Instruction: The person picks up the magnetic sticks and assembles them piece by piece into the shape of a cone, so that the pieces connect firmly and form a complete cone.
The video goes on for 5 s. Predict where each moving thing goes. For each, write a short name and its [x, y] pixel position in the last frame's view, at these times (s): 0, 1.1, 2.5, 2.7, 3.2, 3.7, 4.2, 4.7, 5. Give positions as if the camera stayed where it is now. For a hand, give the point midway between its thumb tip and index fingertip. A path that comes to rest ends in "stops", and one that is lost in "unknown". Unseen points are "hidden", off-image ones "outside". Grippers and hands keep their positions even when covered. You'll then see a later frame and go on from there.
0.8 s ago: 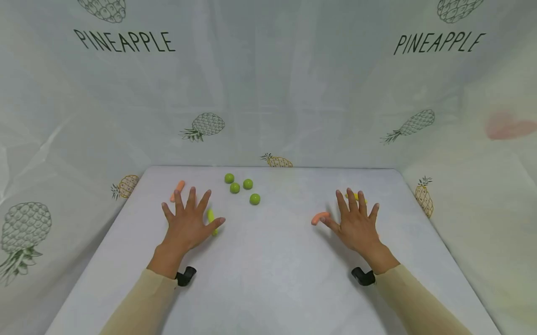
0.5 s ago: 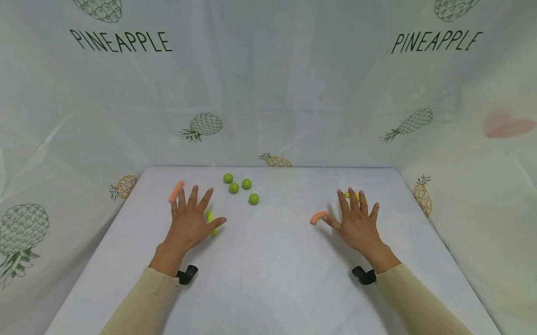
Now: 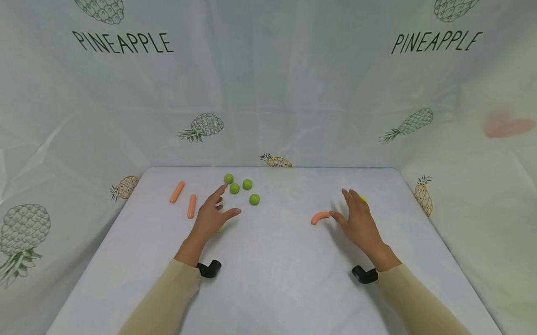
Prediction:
green magnetic ball: [254, 199] [257, 199] [276, 217] [277, 218] stops
curved pink magnetic stick: [320, 216] [319, 217] [307, 215] [302, 215] [292, 219] [292, 221] [289, 226] [277, 237] [274, 236]
left hand: [233, 198] [260, 200] [278, 220] [280, 221] [282, 222] [281, 222] [281, 221] [279, 222] [276, 227]
right hand: [341, 204] [323, 216] [308, 216] [303, 217] [292, 220] [292, 224] [291, 230] [284, 236] [288, 236]

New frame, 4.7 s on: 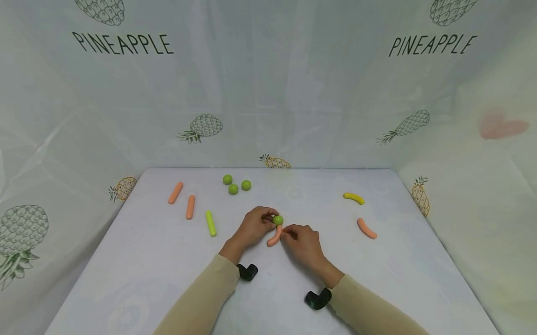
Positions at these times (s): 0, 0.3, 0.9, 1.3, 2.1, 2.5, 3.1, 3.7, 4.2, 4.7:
curved pink magnetic stick: [276, 237] [273, 237] [268, 231] [267, 231] [267, 232] [267, 231] [267, 231] [268, 233] stops
curved pink magnetic stick: [366, 230] [366, 230] [366, 230] [362, 225] [361, 224] [364, 220] [362, 217] [337, 211] [298, 209] [289, 212]
left hand: [277, 222] [275, 227] [273, 236] [271, 235] [271, 235] [271, 235] [271, 235] [272, 237] stops
right hand: [283, 237] [287, 236] [328, 224] [370, 214] [363, 223] [370, 217] [364, 217] [340, 206] [300, 206] [290, 210]

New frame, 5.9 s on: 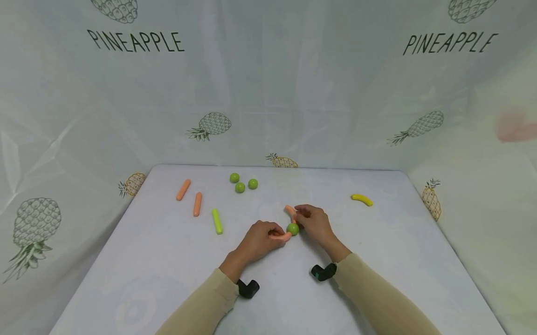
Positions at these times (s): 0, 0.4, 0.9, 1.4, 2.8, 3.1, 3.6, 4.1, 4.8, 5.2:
green magnetic ball: [240, 188] [240, 188] [240, 188] [240, 188] [242, 190] [243, 192] [242, 194] [245, 195] [270, 210] [274, 210]
left hand: [287, 241] [287, 242] [273, 227] [242, 193] [242, 190] [244, 192] [242, 195] [247, 197] [272, 212] [277, 213]
right hand: [296, 213] [295, 218] [292, 227] [295, 228] stops

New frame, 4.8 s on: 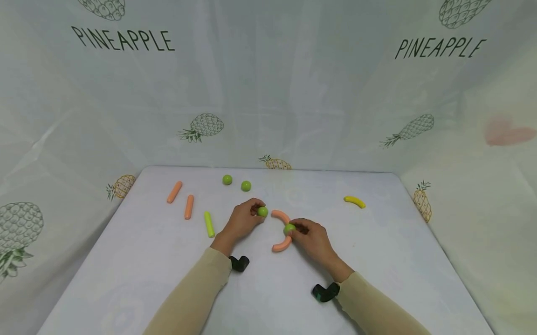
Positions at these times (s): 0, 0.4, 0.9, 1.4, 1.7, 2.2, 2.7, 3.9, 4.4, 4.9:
green magnetic ball: [289, 229] [289, 229] [289, 231] [289, 231] [289, 232] [288, 232] [287, 233] [273, 237] hidden hidden
curved pink magnetic stick: [283, 246] [282, 246] [280, 246] [278, 245] [278, 245] [276, 245] [275, 245] hidden hidden [257, 210]
curved pink magnetic stick: [281, 215] [282, 215] [283, 215] [284, 215] [285, 216] [286, 216] [285, 217] [286, 227] [286, 227] [271, 237]
green magnetic ball: [263, 212] [267, 213] [269, 212] [272, 211] [273, 210] [275, 210] [274, 210] [284, 214] [285, 213] [286, 231]
left hand: [265, 214] [270, 216] [272, 214] [274, 212] [275, 213] [275, 211] [277, 229] [274, 234] [286, 237] [269, 237]
right hand: [290, 230] [290, 231] [290, 232] [291, 233] [291, 233] [290, 234] [289, 235] [285, 243] [302, 234] [304, 233]

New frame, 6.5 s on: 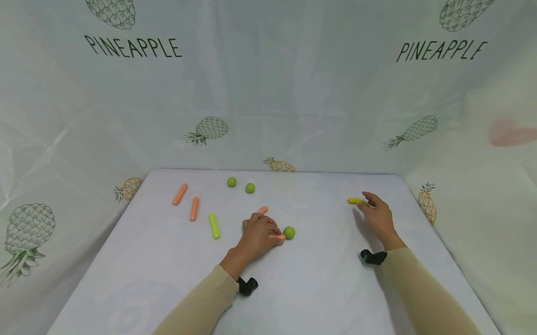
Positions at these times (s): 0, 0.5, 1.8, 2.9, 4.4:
curved yellow magnetic stick: [356, 201] [344, 203] [338, 201] [297, 218] [290, 218]
right hand: [366, 199] [353, 204] [342, 200] [297, 215] [294, 218]

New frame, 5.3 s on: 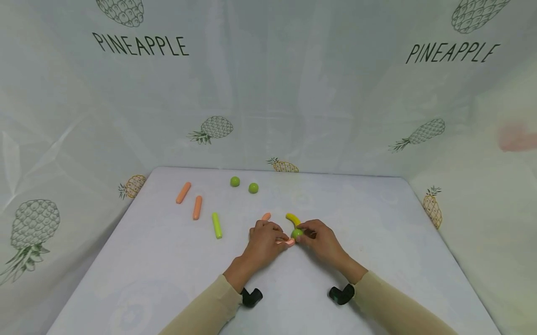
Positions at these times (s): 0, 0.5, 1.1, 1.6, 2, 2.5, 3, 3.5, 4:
green magnetic ball: [235, 181] [235, 181] [235, 181] [235, 181] [236, 182] [237, 182] [237, 181] [261, 190] [277, 209]
left hand: [292, 244] [274, 216] [236, 174] [236, 177] [236, 180] [237, 182] [237, 180] [261, 191] [278, 211]

